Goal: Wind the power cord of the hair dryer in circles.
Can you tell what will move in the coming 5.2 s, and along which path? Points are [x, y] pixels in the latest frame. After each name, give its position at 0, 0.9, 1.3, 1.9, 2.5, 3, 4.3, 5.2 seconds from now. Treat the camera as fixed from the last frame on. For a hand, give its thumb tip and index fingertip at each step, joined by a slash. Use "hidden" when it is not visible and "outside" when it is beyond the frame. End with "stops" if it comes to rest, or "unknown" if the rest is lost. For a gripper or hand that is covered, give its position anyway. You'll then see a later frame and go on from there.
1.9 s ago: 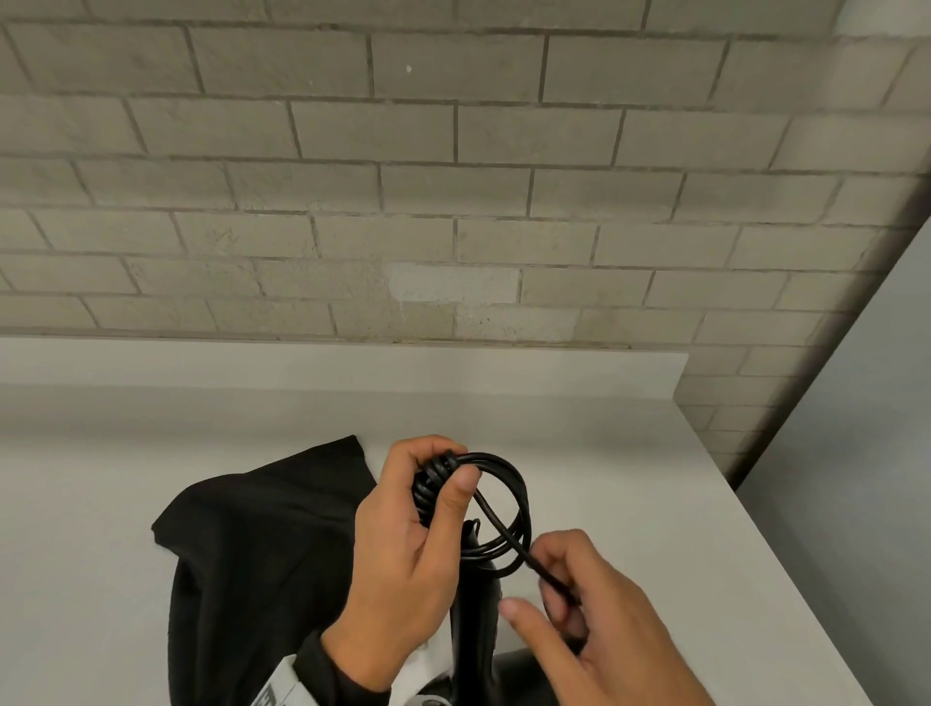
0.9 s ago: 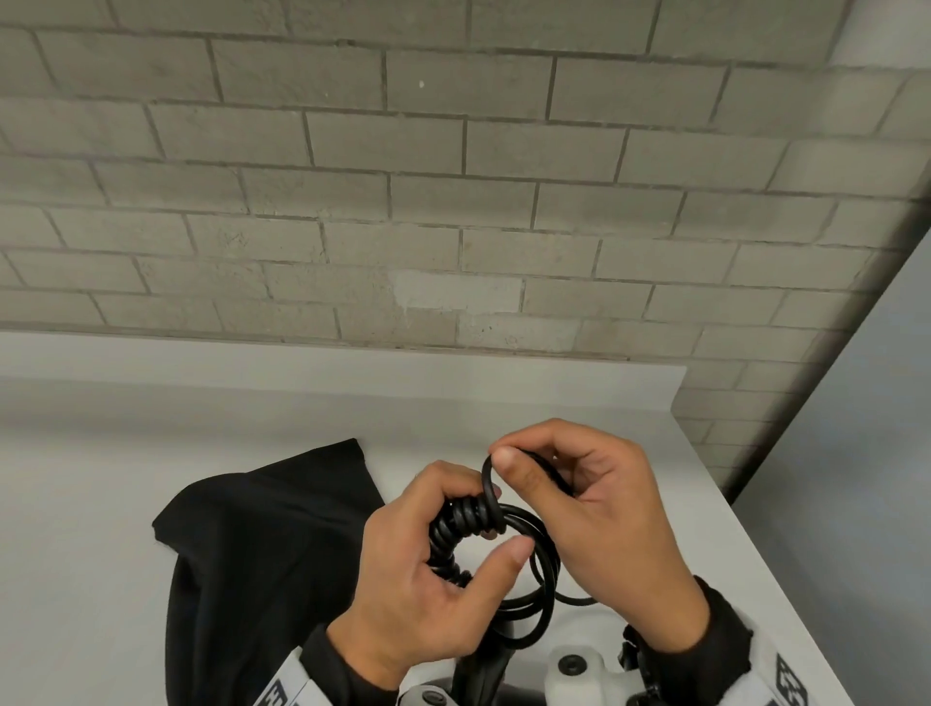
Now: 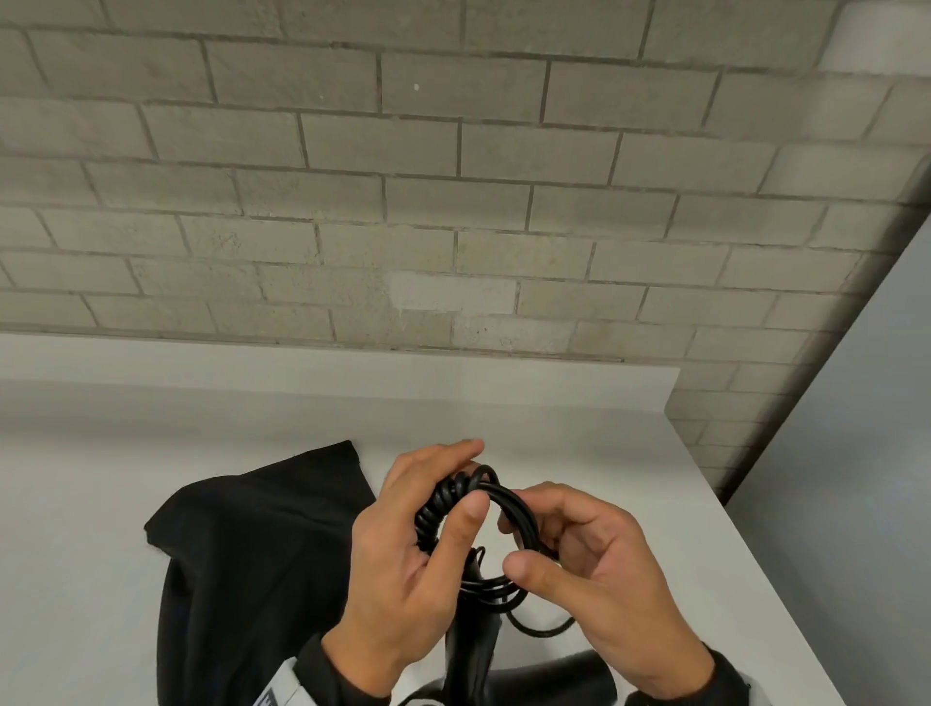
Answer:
black power cord: [480, 531] [484, 519] [477, 518] [486, 529] [471, 513] [468, 514] [468, 508] [462, 500]
left hand: [475, 489]/[477, 440] [491, 488]/[489, 455] [485, 473]/[477, 452] [483, 484]/[479, 456] [461, 475]/[456, 445] [460, 475]/[454, 445] [467, 476]/[463, 453] [452, 467]/[450, 444]
right hand: [505, 567]/[501, 514] [485, 564]/[479, 547] [512, 517]/[533, 576] [561, 611]/[557, 609] [577, 597]/[530, 605] [572, 648]/[563, 647] [530, 622]/[547, 607] outside

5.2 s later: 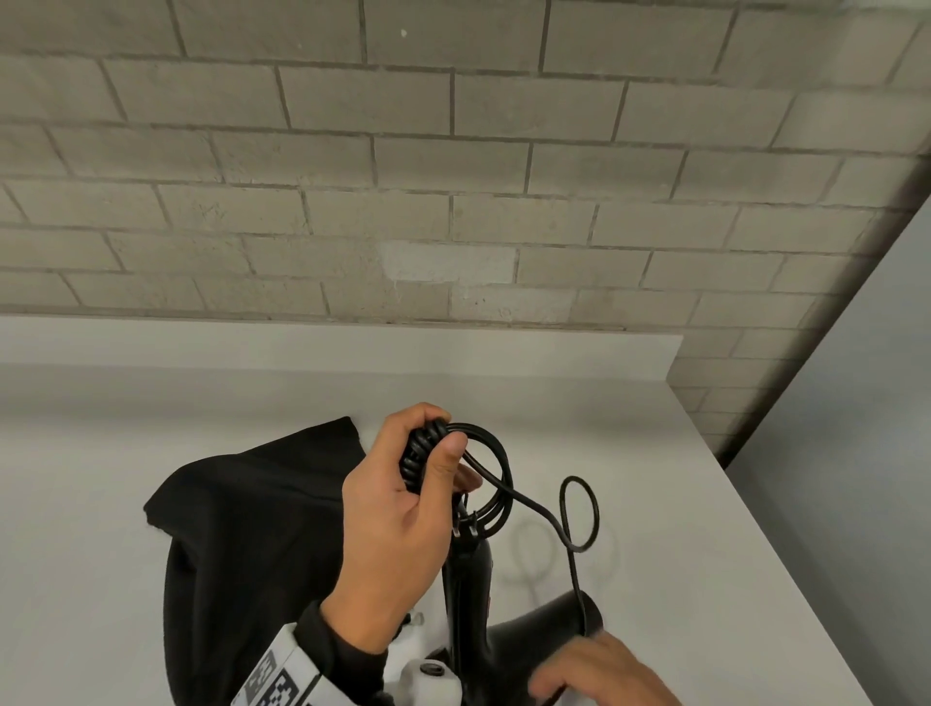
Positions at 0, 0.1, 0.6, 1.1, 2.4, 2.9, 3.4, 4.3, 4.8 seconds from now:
black power cord: [465, 475] [470, 478] [475, 489] [473, 493] [514, 537] [507, 510] [505, 512] [492, 491] [482, 494]
black hair dryer: [492, 643] [482, 648] [487, 657] [492, 658] [509, 664] [506, 663] [507, 659] stops
left hand: [454, 442]/[452, 418] [460, 444]/[457, 422] [476, 453]/[469, 431] [467, 444]/[468, 420] [517, 494]/[514, 488] [509, 473]/[516, 428] [512, 481]/[521, 449] [503, 457]/[506, 430] [489, 450]/[483, 434]
right hand: [523, 701]/outside [502, 699]/[505, 654] [502, 566]/[550, 513] [564, 538]/[555, 527] [556, 482]/[524, 516] [515, 550]/[520, 548] [516, 553]/[521, 551] [510, 506]/[507, 550] [539, 530]/[523, 515]

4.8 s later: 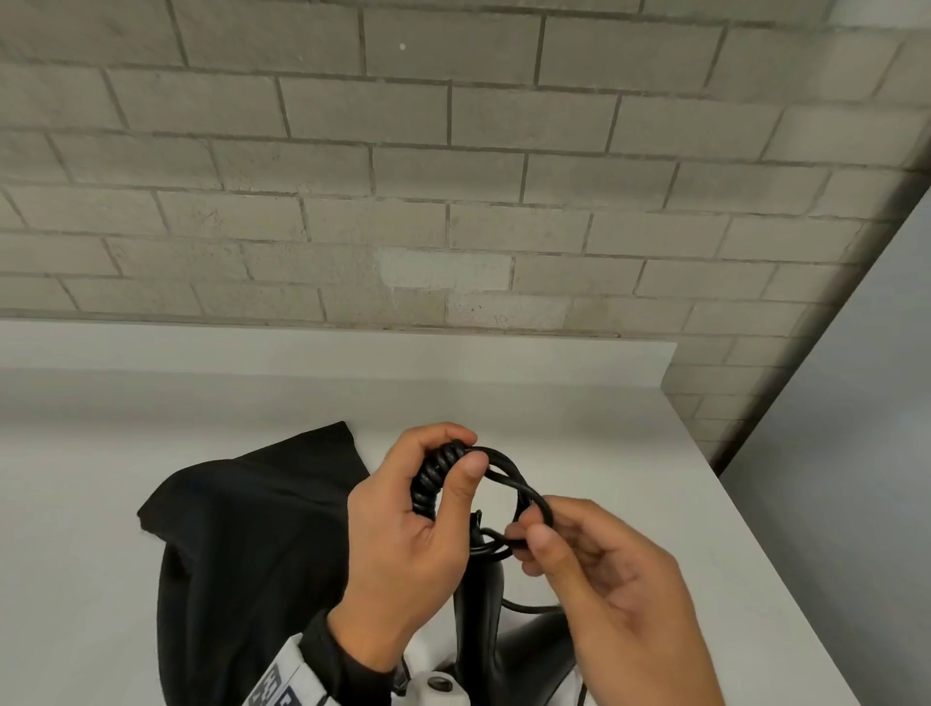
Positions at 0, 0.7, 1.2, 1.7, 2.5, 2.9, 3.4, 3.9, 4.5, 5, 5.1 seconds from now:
black power cord: [474, 498] [486, 502] [463, 488] [459, 481] [455, 480] [465, 481] [471, 487] [490, 513] [490, 530] [489, 522] [485, 519]
black hair dryer: [495, 655] [480, 658] [488, 653] [495, 647] [480, 651] [497, 652] [487, 652] [505, 666] [484, 642] [488, 632] [485, 632]
left hand: [481, 455]/[476, 439] [487, 467]/[481, 451] [464, 451]/[455, 435] [461, 446]/[455, 429] [458, 442]/[448, 427] [467, 449]/[458, 428] [476, 456]/[466, 431] [497, 471]/[492, 453] [511, 502]/[487, 476] [503, 500]/[487, 469] [503, 492]/[480, 461]
right hand: [530, 534]/[515, 518] [487, 670]/[498, 584] [625, 614]/[575, 609] [662, 656]/[669, 643] [517, 673]/[509, 661] unknown

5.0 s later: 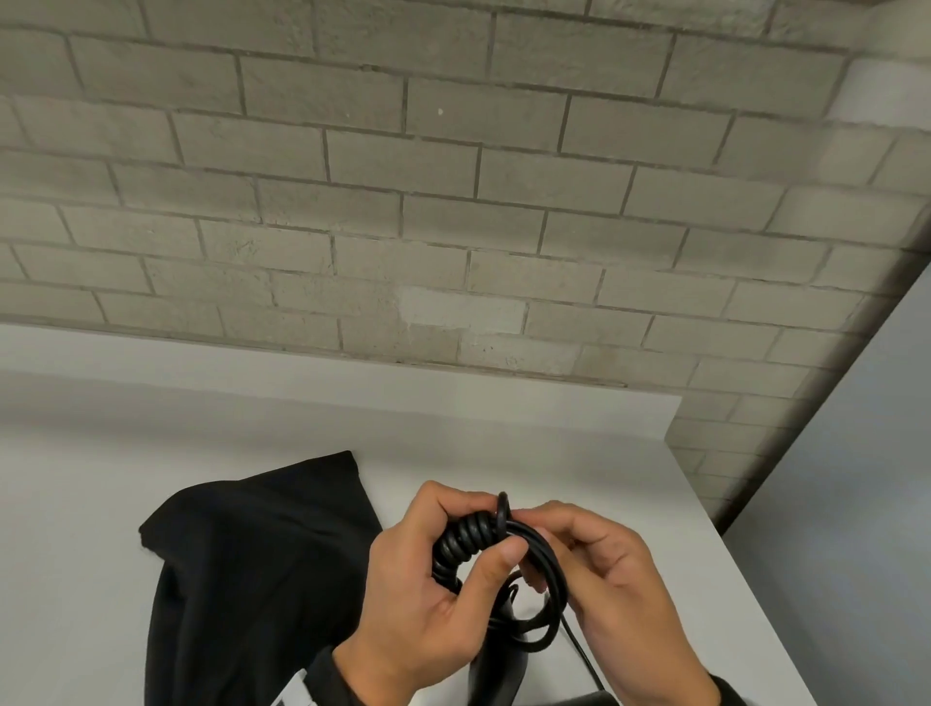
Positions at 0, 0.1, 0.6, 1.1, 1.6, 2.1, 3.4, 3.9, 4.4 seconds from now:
black power cord: [502, 565] [499, 561] [498, 553] [485, 534] [480, 532] [493, 540] [504, 537] [505, 519] [456, 508]
black hair dryer: [498, 677] [496, 675] [499, 685] [487, 678] [490, 682] [504, 699] [515, 672] [552, 669] [503, 652]
left hand: [517, 544]/[504, 511] [519, 535]/[498, 503] [509, 521]/[515, 481] [501, 511]/[491, 482] [495, 501]/[481, 471] [504, 500]/[490, 471] [527, 510]/[519, 479] [511, 490]/[504, 464] [474, 478]/[473, 453]
right hand: [537, 532]/[507, 528] [556, 537]/[505, 543] [506, 600]/[509, 587] [500, 566]/[499, 544] [515, 573]/[508, 603] [547, 592]/[539, 621] outside/[571, 701] unknown

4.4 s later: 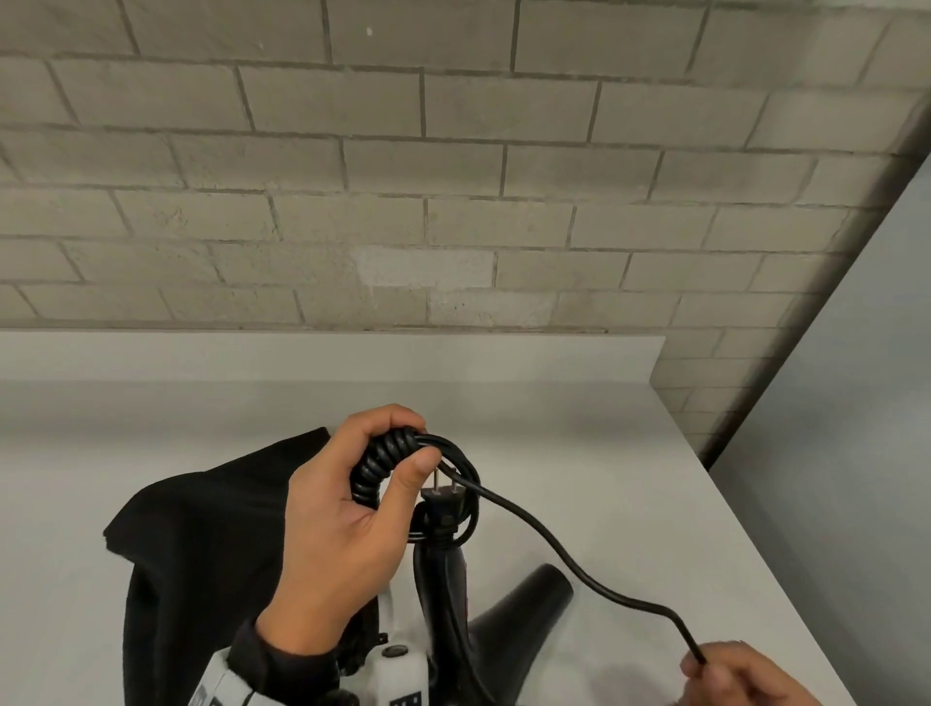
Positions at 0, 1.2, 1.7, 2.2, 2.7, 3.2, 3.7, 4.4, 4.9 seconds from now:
black power cord: [420, 483] [448, 526] [466, 575] [462, 551] [470, 530] [466, 516] [456, 510] [449, 507] [443, 507]
black hair dryer: [470, 640] [461, 649] [441, 692] [456, 690] [469, 686] [468, 680] [439, 679] [460, 669] [459, 657]
left hand: [428, 453]/[425, 425] [473, 487]/[477, 459] [491, 542]/[484, 501] [465, 507]/[465, 477] [480, 497]/[476, 467] [496, 479]/[478, 450] [477, 481]/[457, 446] [471, 478]/[452, 438] [464, 474]/[450, 438]
right hand: [671, 639]/[656, 653] [553, 480]/[565, 500] [512, 426]/[490, 455] [539, 590]/[486, 545] [500, 601]/[491, 561] [485, 559]/[493, 524] [459, 567]/[450, 553] [487, 547]/[495, 553] [528, 562]/[501, 561]

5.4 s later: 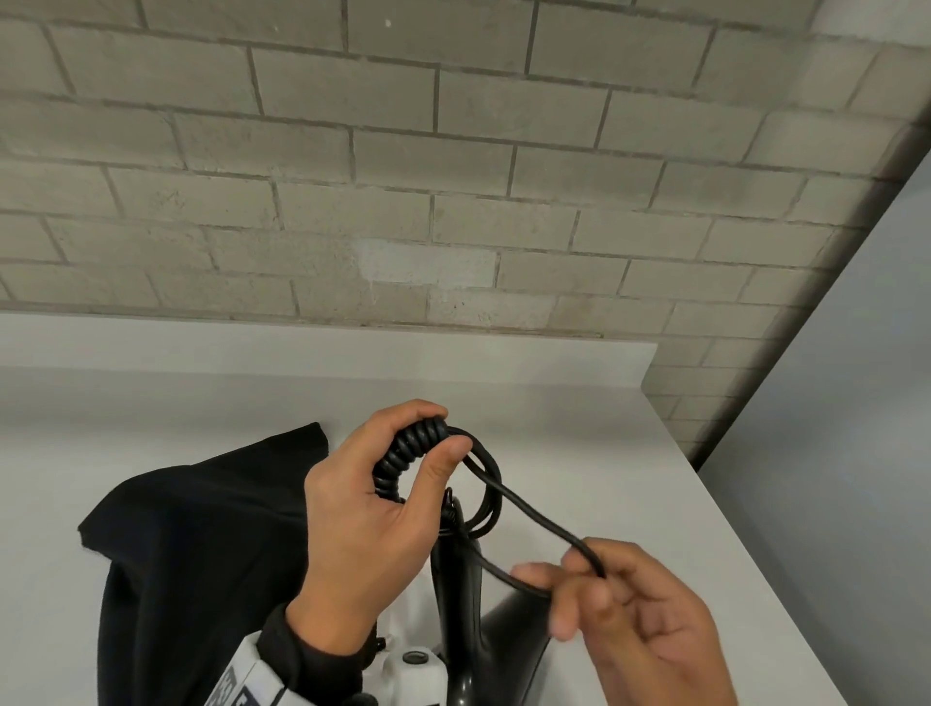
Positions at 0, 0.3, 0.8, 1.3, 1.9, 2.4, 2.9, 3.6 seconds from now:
black power cord: [442, 475] [436, 473] [442, 477] [453, 476] [483, 497] [495, 498] [459, 488] [505, 513]
black hair dryer: [480, 643] [478, 636] [485, 643] [481, 641] [505, 651] [508, 657] [496, 645] [518, 661]
left hand: [461, 442]/[445, 410] [451, 441]/[438, 409] [448, 438]/[442, 412] [471, 441]/[455, 416] [501, 456]/[492, 429] [513, 450]/[499, 429] [477, 439]/[460, 424] [530, 471]/[516, 449]
right hand: [589, 607]/[555, 574] [594, 656]/[564, 645] [619, 638]/[618, 630] [405, 638]/[437, 576] [552, 623]/[513, 594] [557, 697]/[505, 636] [632, 657]/[646, 698] [551, 605]/[607, 556]

